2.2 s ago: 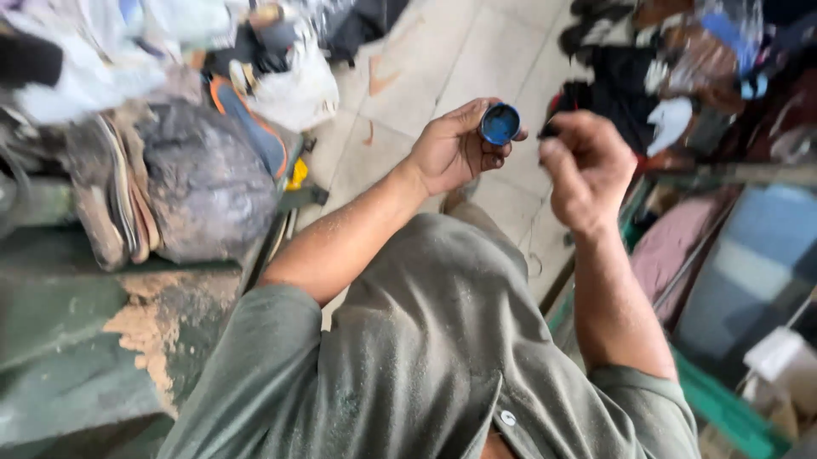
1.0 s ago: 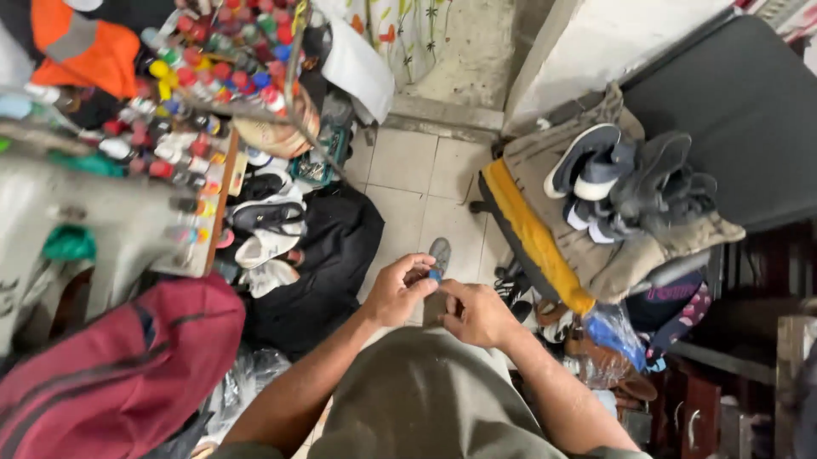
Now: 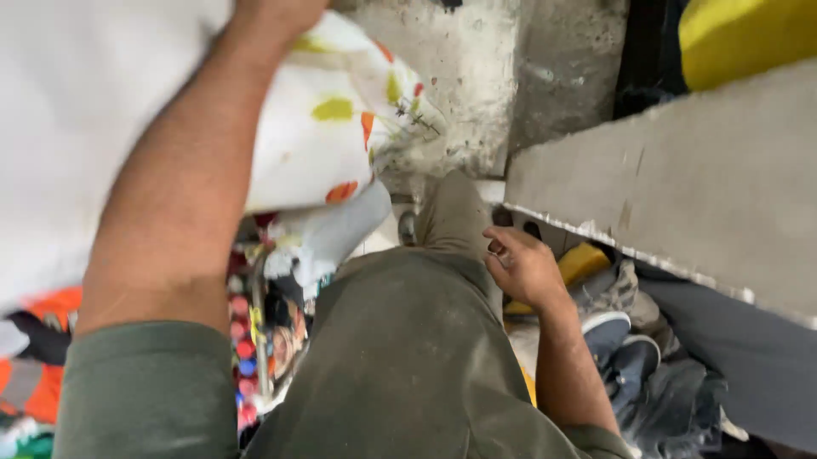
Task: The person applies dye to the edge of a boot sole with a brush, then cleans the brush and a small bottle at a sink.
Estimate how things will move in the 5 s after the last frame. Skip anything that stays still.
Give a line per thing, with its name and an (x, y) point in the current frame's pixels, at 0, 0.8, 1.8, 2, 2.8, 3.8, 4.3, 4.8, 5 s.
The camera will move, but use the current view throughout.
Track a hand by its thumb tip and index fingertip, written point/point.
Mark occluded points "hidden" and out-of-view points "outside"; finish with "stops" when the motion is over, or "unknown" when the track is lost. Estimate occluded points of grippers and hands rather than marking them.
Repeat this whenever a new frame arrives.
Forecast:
small blue bottle cap: (451, 129) outside outside outside outside outside outside outside outside
white floral curtain: (357, 110) outside hidden hidden hidden hidden hidden hidden hidden
right hand: (494, 258)/(491, 234) outside outside unknown

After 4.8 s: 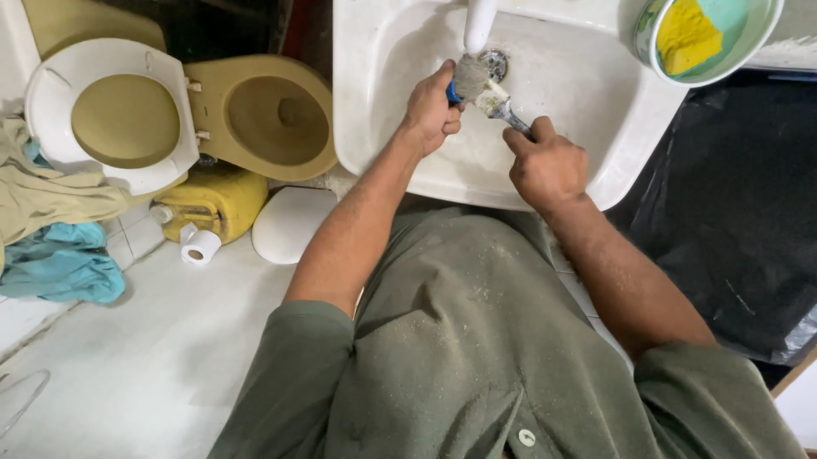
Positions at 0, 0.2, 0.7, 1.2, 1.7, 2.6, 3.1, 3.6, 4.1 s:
small blue bottle cap: (453, 92) (471, 91) (462, 70) (456, 74) (445, 84) (451, 85) (446, 89) (463, 85) (446, 90)
worn paintbrush: (493, 99) (496, 102) (496, 78) (494, 78) (484, 91) (484, 101) (480, 98) stops
left hand: (449, 63)/(451, 91) (461, 73)/(474, 76) (455, 50)/(472, 53) (453, 53)/(468, 58) (449, 60)/(457, 66) (451, 56)/(465, 59) (444, 62)/(456, 67) (455, 60)/(464, 55) (455, 69)/(466, 76)
right hand: (518, 148)/(500, 133) (518, 151)/(502, 144) (521, 128)/(503, 121) (521, 127)/(509, 117) (525, 140)/(506, 128) (515, 130)/(506, 119) (506, 136)/(502, 114) (514, 127)/(508, 116) (535, 121)/(507, 102)

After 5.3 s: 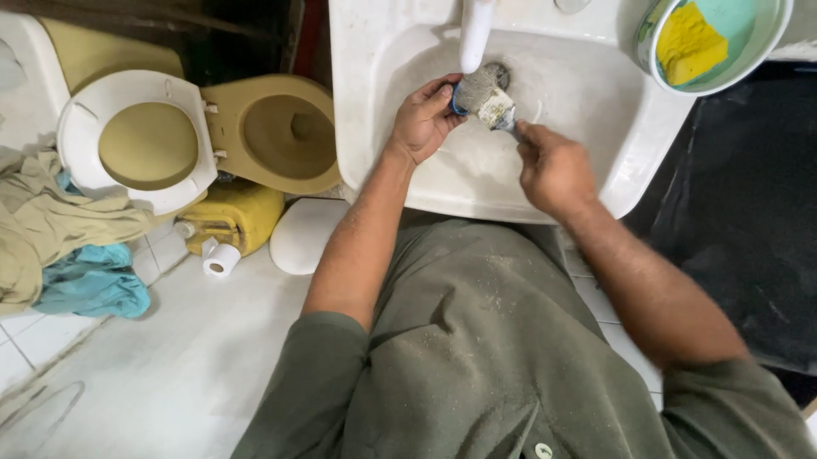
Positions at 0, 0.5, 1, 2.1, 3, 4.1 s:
small blue bottle cap: (458, 98) (454, 77) (435, 91) (464, 95) (459, 123) (439, 139)
worn paintbrush: (495, 108) (548, 143) (538, 144) (502, 117) (408, 33) hidden
left hand: (451, 90)/(459, 78) (446, 62)/(461, 57) (439, 97)/(439, 85) (456, 94)/(464, 74) (463, 125)/(456, 104) (419, 113)/(445, 115)
right hand: (522, 147)/(515, 126) (577, 186)/(575, 160) (570, 188)/(567, 161) (531, 163)/(527, 135) (482, 88)/(453, 52) (513, 30)/(516, 44)

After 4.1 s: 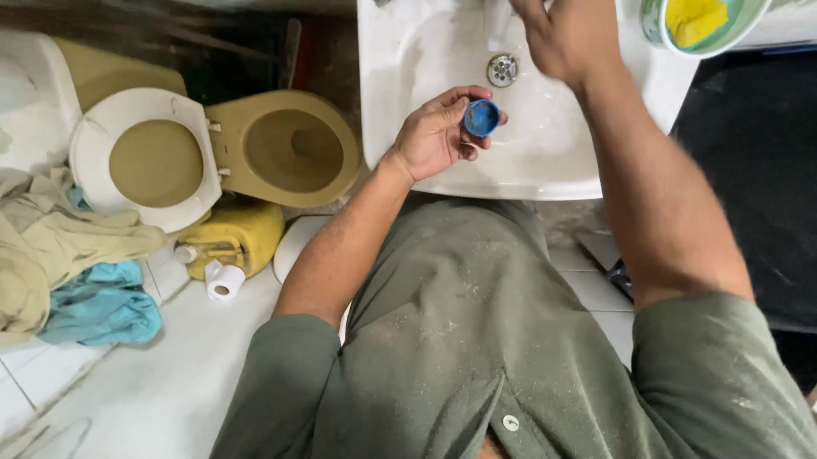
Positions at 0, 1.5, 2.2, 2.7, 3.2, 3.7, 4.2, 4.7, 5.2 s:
small blue bottle cap: (481, 119) (595, 272) (559, 446) outside outside outside outside outside outside
white floral curtain: hidden (525, 450) (394, 441) hidden hidden hidden hidden hidden hidden
left hand: (463, 95)/(485, 97) (577, 283)/(596, 277) (571, 443)/(568, 445) outside outside outside outside outside outside
right hand: (542, 15)/(548, 25) (588, 395)/(607, 389) outside outside outside outside outside outside outside

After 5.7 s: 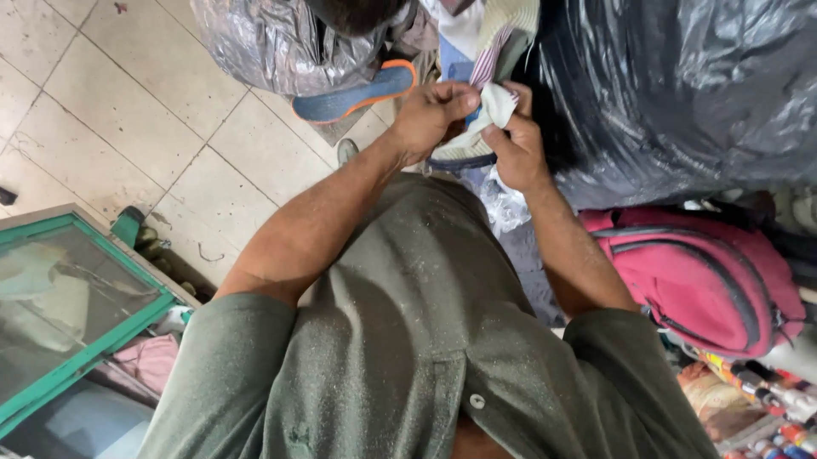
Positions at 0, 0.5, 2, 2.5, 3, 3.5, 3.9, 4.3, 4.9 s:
small blue bottle cap: (472, 115) (466, 111) hidden (484, 116) (480, 110) (444, 98) (443, 107) (446, 103) (437, 90)
white, blue and striped patchwork cloth: (492, 102) (483, 98) (486, 94) (495, 106) (498, 97) (511, 106) stops
left hand: (479, 103)/(483, 104) (474, 98)/(476, 91) (473, 88)/(469, 90) (491, 128)/(490, 100) (487, 117)/(480, 100) (430, 107)/(431, 81) (424, 121)/(431, 82) (428, 115)/(435, 82) (425, 92)/(424, 86)
right hand: (480, 125)/(476, 103) (482, 125)/(479, 117) (480, 129)/(484, 101) (496, 114)/(501, 103) (488, 115)/(486, 126) (541, 124)/(559, 120) (534, 125)/(552, 106) (546, 129)/(551, 108) (541, 129)/(548, 111)

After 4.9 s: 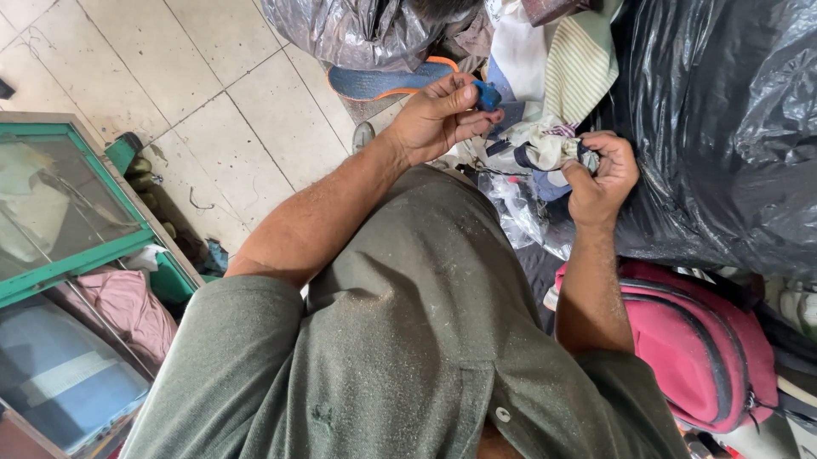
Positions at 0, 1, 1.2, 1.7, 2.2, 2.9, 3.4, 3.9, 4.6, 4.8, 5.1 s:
small blue bottle cap: (486, 96) (504, 125) (513, 125) (523, 137) (520, 140) (504, 136) (395, 97) (182, 84) outside outside outside
white, blue and striped patchwork cloth: (546, 128) (545, 114) (528, 132) (547, 141) (537, 148) (530, 124) (525, 87) (442, 104) hidden hidden hidden
left hand: (474, 94)/(475, 88) (491, 139)/(503, 98) (495, 136)/(521, 104) (519, 153)/(526, 122) (509, 154)/(520, 129) (494, 153)/(502, 116) (399, 116)/(378, 94) (178, 99)/(170, 76) outside outside outside
right hand: (574, 161)/(587, 146) (556, 104)/(568, 103) (524, 146)/(545, 129) (550, 159)/(574, 147) (541, 163)/(567, 148) (542, 121)/(553, 115) (601, 53)/(634, 37) (500, 105)/(499, 86) (115, 31)/(105, 6) outside outside

